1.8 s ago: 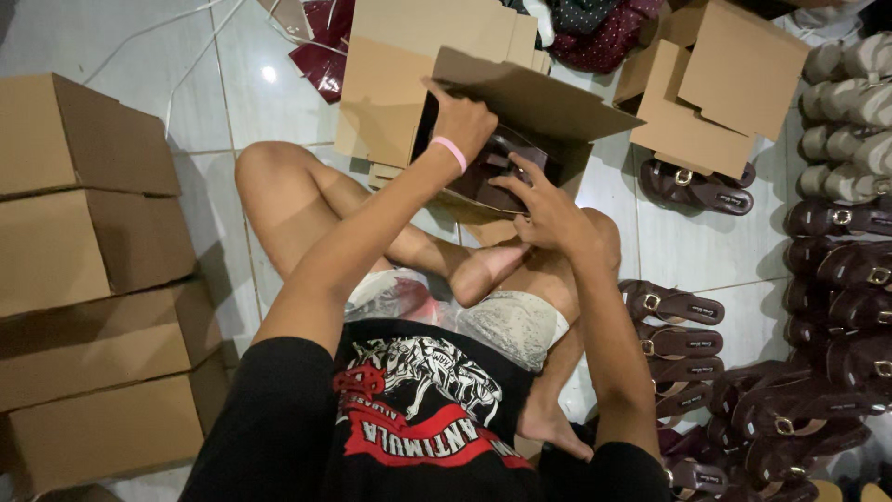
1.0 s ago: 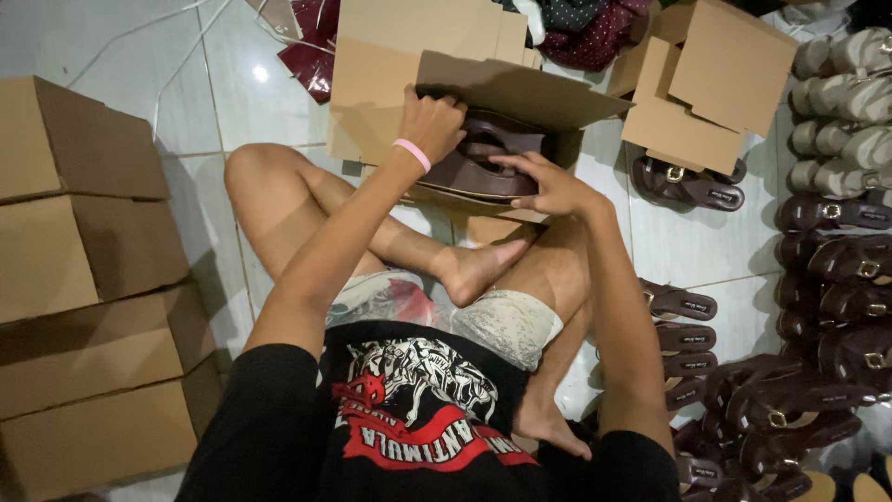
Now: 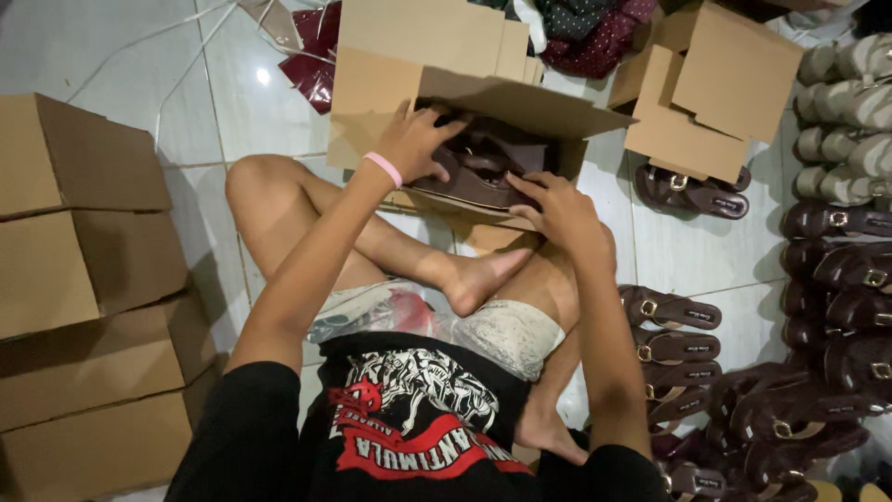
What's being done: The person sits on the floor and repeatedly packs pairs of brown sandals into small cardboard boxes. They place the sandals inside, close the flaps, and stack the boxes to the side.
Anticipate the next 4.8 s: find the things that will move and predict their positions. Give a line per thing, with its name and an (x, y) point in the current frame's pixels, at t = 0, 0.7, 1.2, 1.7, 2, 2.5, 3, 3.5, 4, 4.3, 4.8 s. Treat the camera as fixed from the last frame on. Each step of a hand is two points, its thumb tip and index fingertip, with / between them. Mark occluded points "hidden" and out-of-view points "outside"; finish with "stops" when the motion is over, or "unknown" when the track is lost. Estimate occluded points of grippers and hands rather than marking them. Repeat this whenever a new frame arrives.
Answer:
small cardboard box: (495, 151) (493, 153) (502, 144) (505, 146) (504, 142) (496, 157) (503, 152) (504, 145) (499, 152) (488, 137) (153, 322)
brown buckled sandal: (474, 181) (471, 178) (483, 170) (484, 162) (478, 158) (478, 163) hidden hidden hidden hidden hidden
brown buckled sandal: (502, 145) (497, 146) (508, 140) (511, 138) (506, 132) (464, 132) hidden hidden hidden hidden hidden
left hand: (441, 177)/(458, 120) (415, 171)/(414, 120) (422, 165)/(431, 107) (443, 177)/(431, 99) (442, 174)/(431, 97) (443, 168)/(424, 98) (447, 179)/(465, 158) (452, 178)/(471, 171) (449, 178)/(465, 170) (455, 194)/(425, 167) (161, 366)/(106, 373)
right hand: (514, 213)/(512, 178) (572, 202)/(591, 163) (545, 207)/(571, 156) (528, 186)/(579, 150) (516, 163)/(562, 121) (503, 131)/(500, 89) (525, 206)/(500, 173) (531, 214)/(514, 189) (515, 215)/(518, 180) (508, 188)/(527, 99) (367, 276)/(348, 209)

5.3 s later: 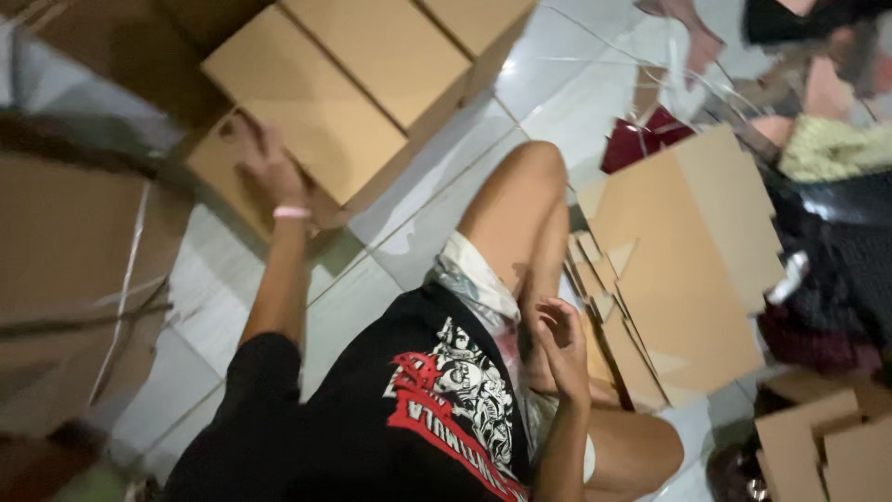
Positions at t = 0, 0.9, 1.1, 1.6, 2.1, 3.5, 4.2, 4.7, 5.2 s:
small cardboard box: (662, 279) (740, 344) (772, 384) (770, 422) (700, 352) (692, 360) (717, 343) (717, 365) (717, 365)
left hand: (269, 126)/(252, 105) (584, 272)/(611, 287) (597, 344)/(670, 364) (599, 380)/(662, 400) (633, 281)/(674, 252) (641, 323)/(656, 305) (689, 197)/(701, 188) (658, 189)/(657, 201) (574, 313)/(584, 312)
right hand: (539, 325)/(547, 303) (568, 369)/(583, 372) (648, 389)/(692, 401) (665, 444)/(669, 443) (645, 353)/(674, 372) (672, 391)/(718, 400) (628, 399)/(662, 400) (633, 479)/outside outside

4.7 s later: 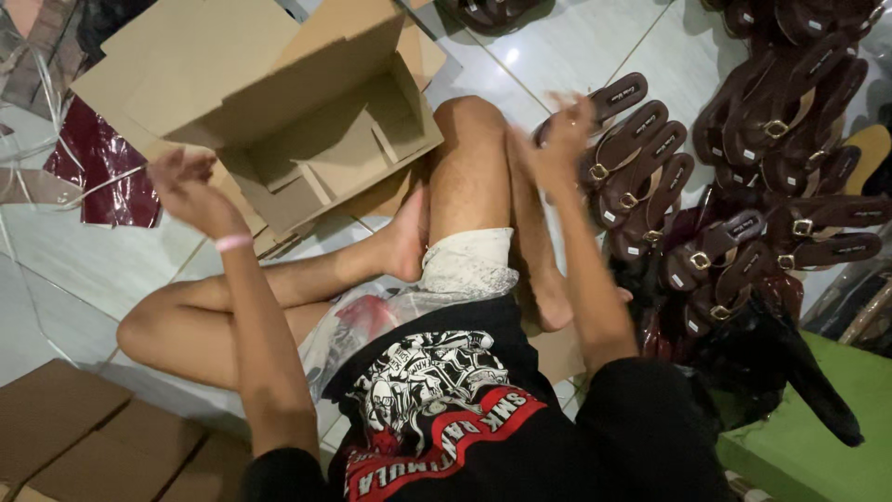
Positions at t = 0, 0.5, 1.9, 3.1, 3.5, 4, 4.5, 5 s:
small cardboard box: (321, 132) (321, 132) (321, 132) (336, 132) (340, 129) (346, 109) (342, 111) (339, 102)
brown buckled sandal: (596, 112) (577, 110) (379, 161) (341, 166) (344, 169) (357, 140) (347, 145) (351, 144)
brown buckled sandal: (622, 145) (597, 145) (326, 132) (343, 116) (352, 114) (351, 105) (343, 105) (333, 107)
left hand: (153, 163)/(175, 150) (326, 252)/(325, 237) (290, 188)/(277, 120) (285, 137)/(289, 127) (317, 121)/(315, 110) (331, 99)/(301, 73) (328, 177)/(302, 100) (329, 161)/(296, 75)
right hand: (513, 128)/(552, 89) (536, 154)/(570, 129) (460, 183)/(431, 134) (413, 174)/(373, 166) (399, 172)/(361, 163) (403, 167)/(366, 128) (390, 180)/(359, 141) (395, 170)/(371, 109)

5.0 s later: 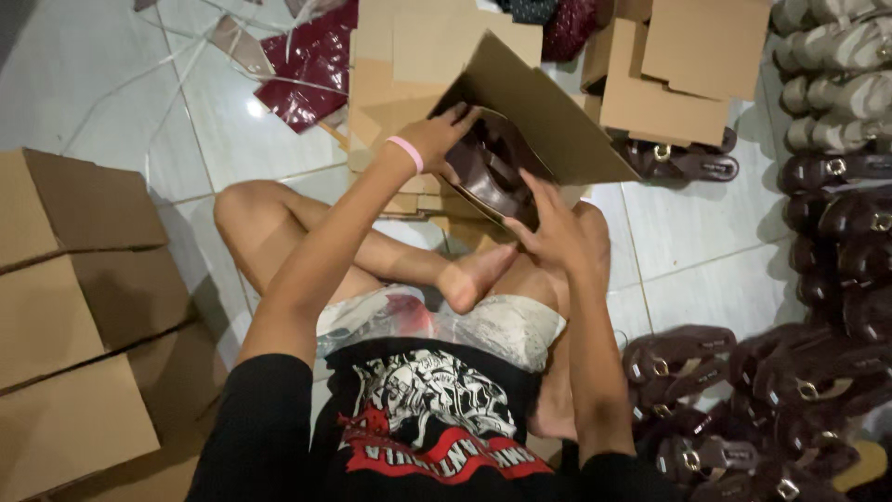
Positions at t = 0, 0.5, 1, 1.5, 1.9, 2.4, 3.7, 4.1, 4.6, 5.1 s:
small cardboard box: (513, 146) (520, 156) (520, 155) (521, 153) (486, 126) (479, 136) (478, 130) (471, 142) (484, 139) (485, 140)
brown buckled sandal: (485, 179) (484, 191) (485, 189) (486, 187) (464, 161) (458, 158) (462, 145) (441, 140) hidden hidden
brown buckled sandal: (505, 146) (513, 161) (517, 161) (518, 162) (493, 134) (484, 128) (483, 119) (434, 120) hidden hidden
left hand: (453, 179)/(479, 108) (467, 166)/(498, 108) (471, 151)/(504, 116) (461, 137)/(470, 96) (398, 146)/(397, 94) (402, 160)/(411, 105) (422, 161)/(397, 100) (417, 156)/(386, 95) (427, 169)/(438, 152) (436, 170)/(447, 163)
right hand: (506, 219)/(524, 166) (511, 226)/(526, 178) (504, 225)/(530, 185) (539, 206)/(602, 195) (559, 175)/(579, 130) (526, 183)/(557, 119) (481, 57)/outside (467, 117)/(456, 81) (491, 183)/(470, 148) (516, 192)/(486, 163)

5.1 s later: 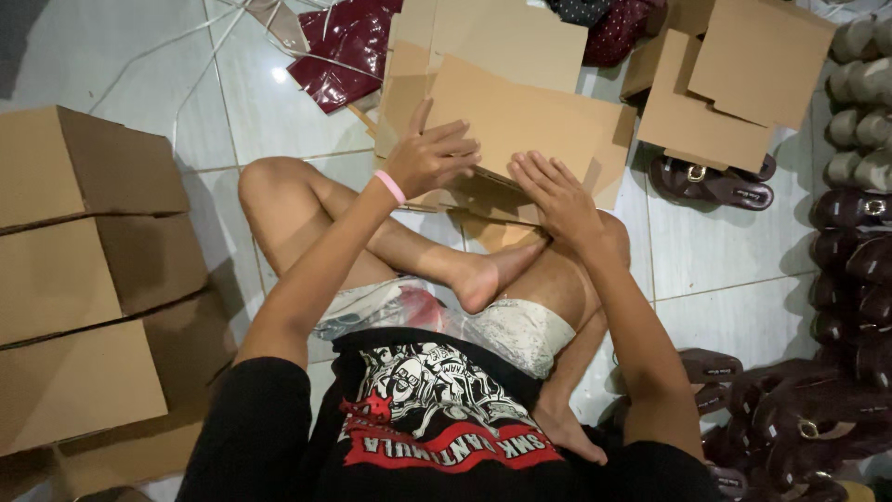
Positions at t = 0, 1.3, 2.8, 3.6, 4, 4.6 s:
small cardboard box: (516, 139) (511, 133) (117, 468) (108, 471) stops
small cardboard box: (610, 146) (610, 146) (610, 146) (521, 153) (532, 145) (492, 165)
left hand: (462, 166)/(474, 160) (452, 168)/(473, 152) (132, 485)/(139, 450) (474, 168)/(500, 154) (487, 173)/(497, 171) (433, 148)/(424, 96)
right hand: (540, 197)/(514, 164) (529, 198)/(520, 176) (415, 227)/(415, 185) (468, 279)/(470, 254) (480, 259)/(487, 227) (514, 168)/(540, 174)

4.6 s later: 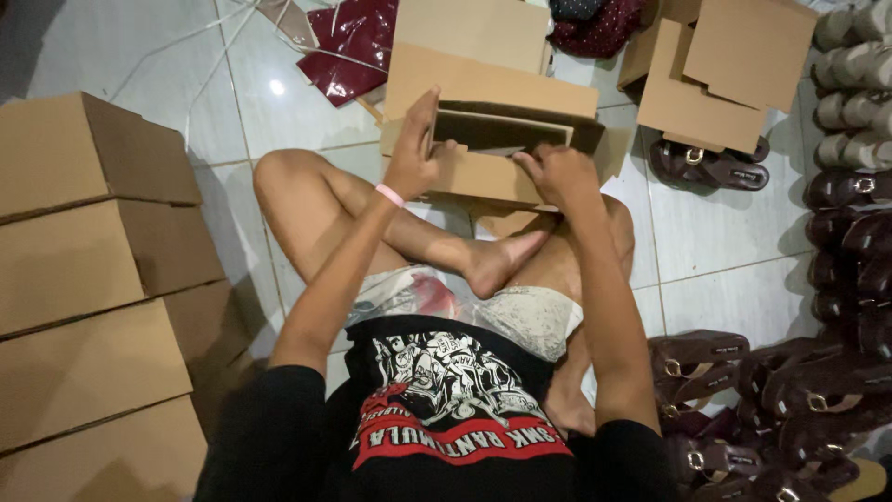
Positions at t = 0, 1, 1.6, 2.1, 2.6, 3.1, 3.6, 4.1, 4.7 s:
small cardboard box: (502, 146) (512, 146) (522, 148) (511, 121) stops
brown buckled sandal: (694, 353) (694, 353) (694, 353) (694, 353) (694, 353) (680, 352) (633, 258) (516, 130) (512, 140)
brown buckled sandal: (693, 385) (693, 385) (693, 385) (693, 385) (693, 385) (690, 386) (667, 292) (634, 273) (553, 229)
left hand: (441, 136)/(432, 85) (469, 149)/(476, 129) (479, 148)/(469, 124) (441, 46)/(439, 53) (383, 144)/(354, 135) (456, 240)/(460, 232) (570, 297)/(573, 247) (459, 142)/(485, 99) (469, 133)/(512, 96)
right hand: (519, 156)/(544, 162) (560, 167)/(552, 157) (547, 158)/(589, 114) (550, 188)/(565, 147) (629, 309)/(673, 301) (626, 376)/(656, 369) (569, 315)/(608, 295) (609, 301)/(621, 279) (568, 270)/(587, 221)

